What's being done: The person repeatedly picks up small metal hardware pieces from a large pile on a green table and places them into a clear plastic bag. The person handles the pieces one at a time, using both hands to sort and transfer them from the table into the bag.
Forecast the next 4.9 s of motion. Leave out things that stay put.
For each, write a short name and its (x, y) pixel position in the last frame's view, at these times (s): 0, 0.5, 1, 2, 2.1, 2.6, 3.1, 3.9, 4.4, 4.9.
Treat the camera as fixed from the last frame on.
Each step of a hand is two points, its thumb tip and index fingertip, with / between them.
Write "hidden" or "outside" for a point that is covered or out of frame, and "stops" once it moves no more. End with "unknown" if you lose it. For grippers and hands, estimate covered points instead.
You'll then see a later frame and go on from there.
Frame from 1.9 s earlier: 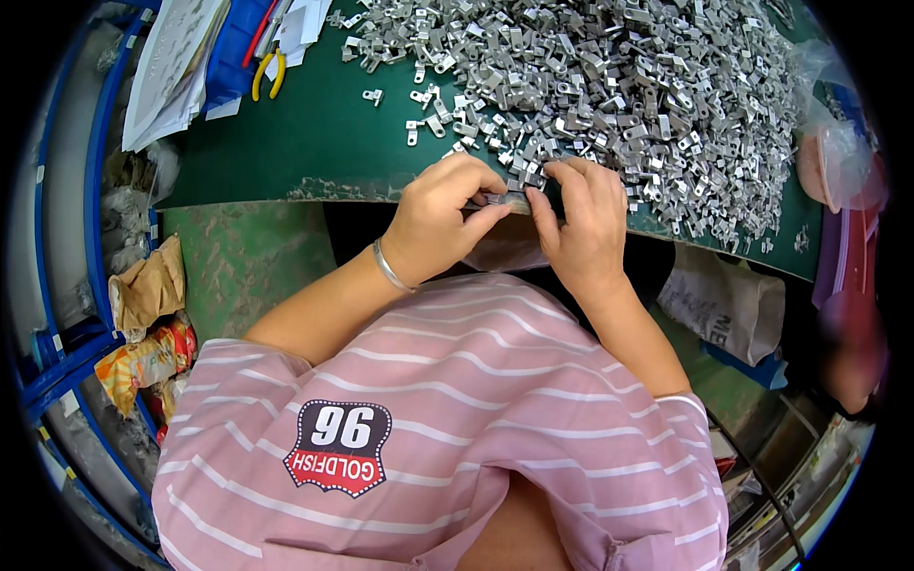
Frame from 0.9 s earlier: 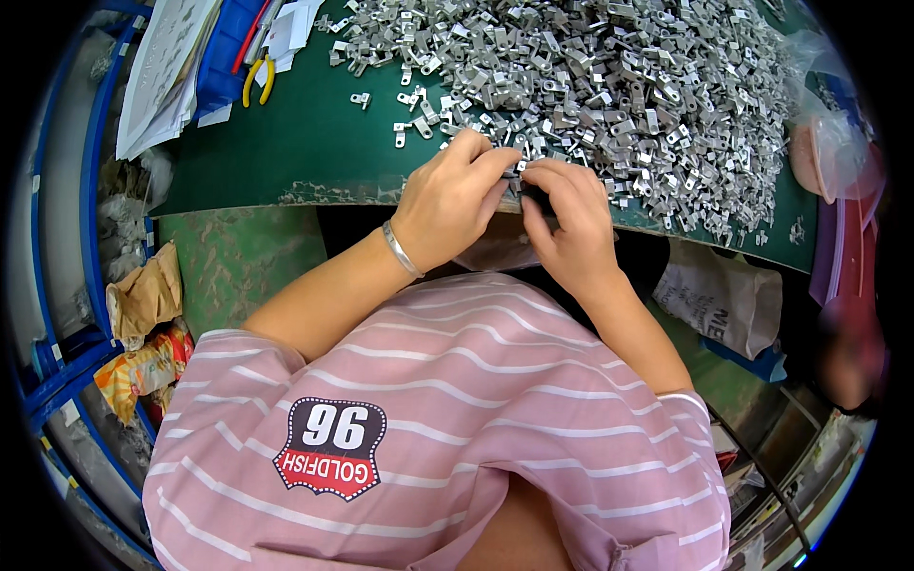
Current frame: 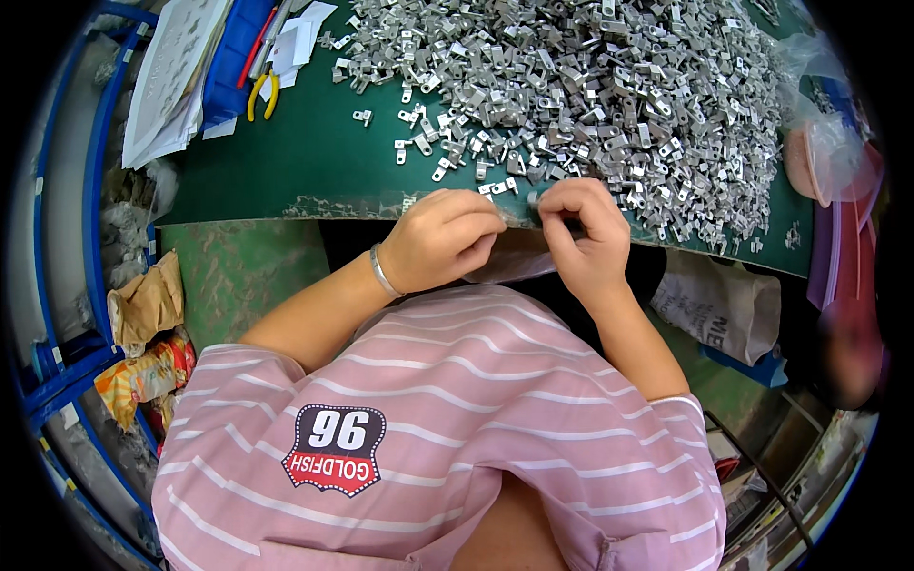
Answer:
left hand: (486, 236)/(498, 228) (502, 197)/(508, 182) (497, 216)/(510, 198) (494, 203)/(492, 185) (489, 192)/(485, 181) (480, 220)/(480, 202) (477, 217)/(477, 186) (480, 192)/(487, 173) (444, 195)/(423, 144) (483, 205)/(478, 155)
right hand: (543, 216)/(540, 207) (543, 204)/(547, 187) (543, 195)/(540, 175) (536, 229)/(530, 221) (530, 223)/(527, 215) (518, 225)/(515, 215) (523, 200)/(520, 175) (520, 192)/(519, 177) (507, 214)/(489, 185) (529, 208)/(531, 167)

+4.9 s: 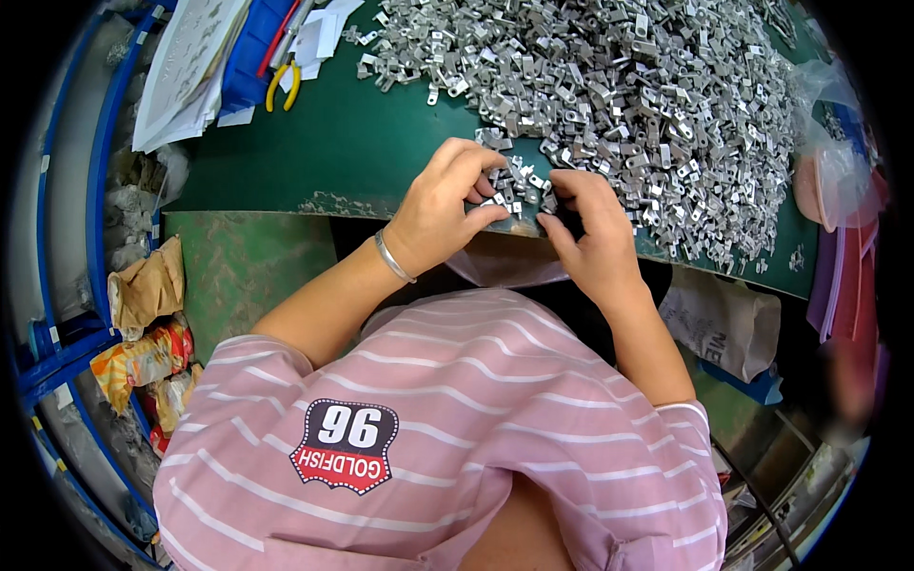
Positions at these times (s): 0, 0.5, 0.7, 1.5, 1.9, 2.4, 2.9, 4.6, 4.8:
small silver metal bracket: hidden (494, 204) (504, 204) (513, 215) hidden hidden hidden hidden hidden
small silver metal bracket: hidden hidden hidden hidden hidden (528, 238) (544, 223) hidden hidden
left hand: (501, 212)/(501, 162) (488, 206)/(493, 193) (492, 202)/(493, 191) (506, 227)/(511, 202) (500, 242)/(508, 214) (489, 210)/(493, 196) (505, 212)/(510, 196) (483, 172)/(506, 128) (494, 203)/(509, 167)
right hand: (546, 218)/(552, 178) (561, 216)/(565, 203) (567, 218)/(569, 208) (547, 226)/(544, 209) (551, 235)/(540, 225) (539, 243)/(543, 235) (548, 217)/(552, 208) (513, 186)/(493, 147) (540, 215)/(520, 183)

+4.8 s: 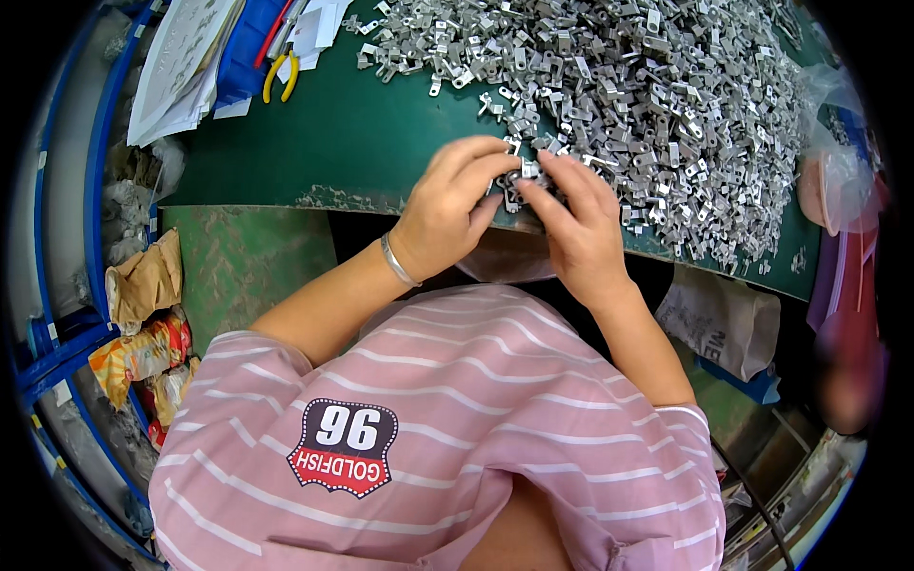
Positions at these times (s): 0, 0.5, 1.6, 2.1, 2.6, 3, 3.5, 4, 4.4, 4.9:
left hand: (497, 197)/(513, 161) (489, 207)/(492, 187) (499, 210)/(496, 200) (499, 237)/(503, 222) (508, 181)/(510, 161) (506, 256)/(497, 241) (488, 179)/(492, 164) (475, 171)/(480, 165) (482, 192)/(489, 175) (494, 197)/(499, 176)
right hand: (543, 210)/(524, 177) (573, 225)/(588, 206) (544, 249)/(555, 234) (538, 256)/(537, 247) (582, 221)/(585, 202) (548, 230)/(554, 210) (544, 226)/(549, 210) (538, 197)/(531, 183) (538, 194)/(529, 180) (545, 196)/(541, 185)

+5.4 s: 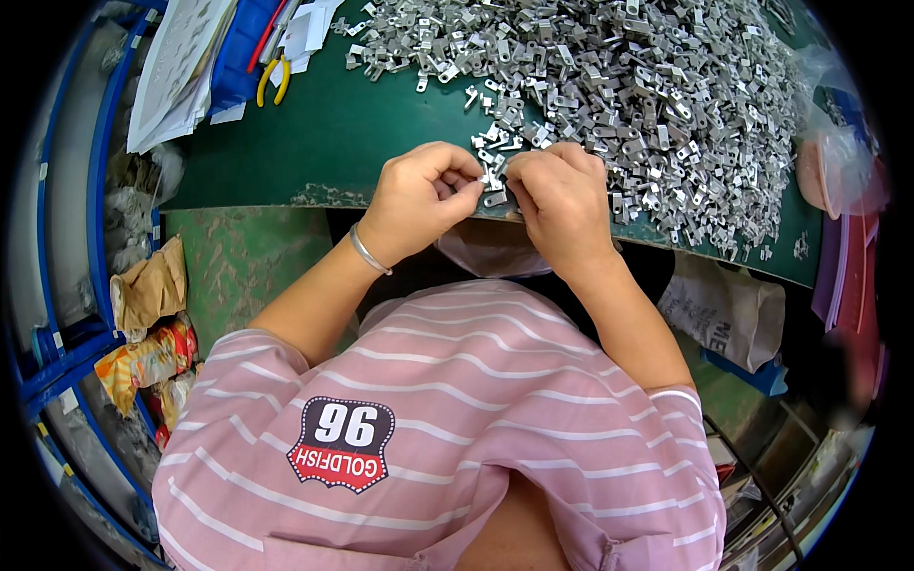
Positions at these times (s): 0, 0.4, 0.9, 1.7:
left hand: (474, 183)/(477, 176) (488, 209)/(501, 190) (498, 200)/(507, 188) (485, 178)/(497, 166)
right hand: (520, 182)/(514, 174) (532, 235)/(531, 217) (553, 192)/(551, 176) (544, 188)/(552, 167)

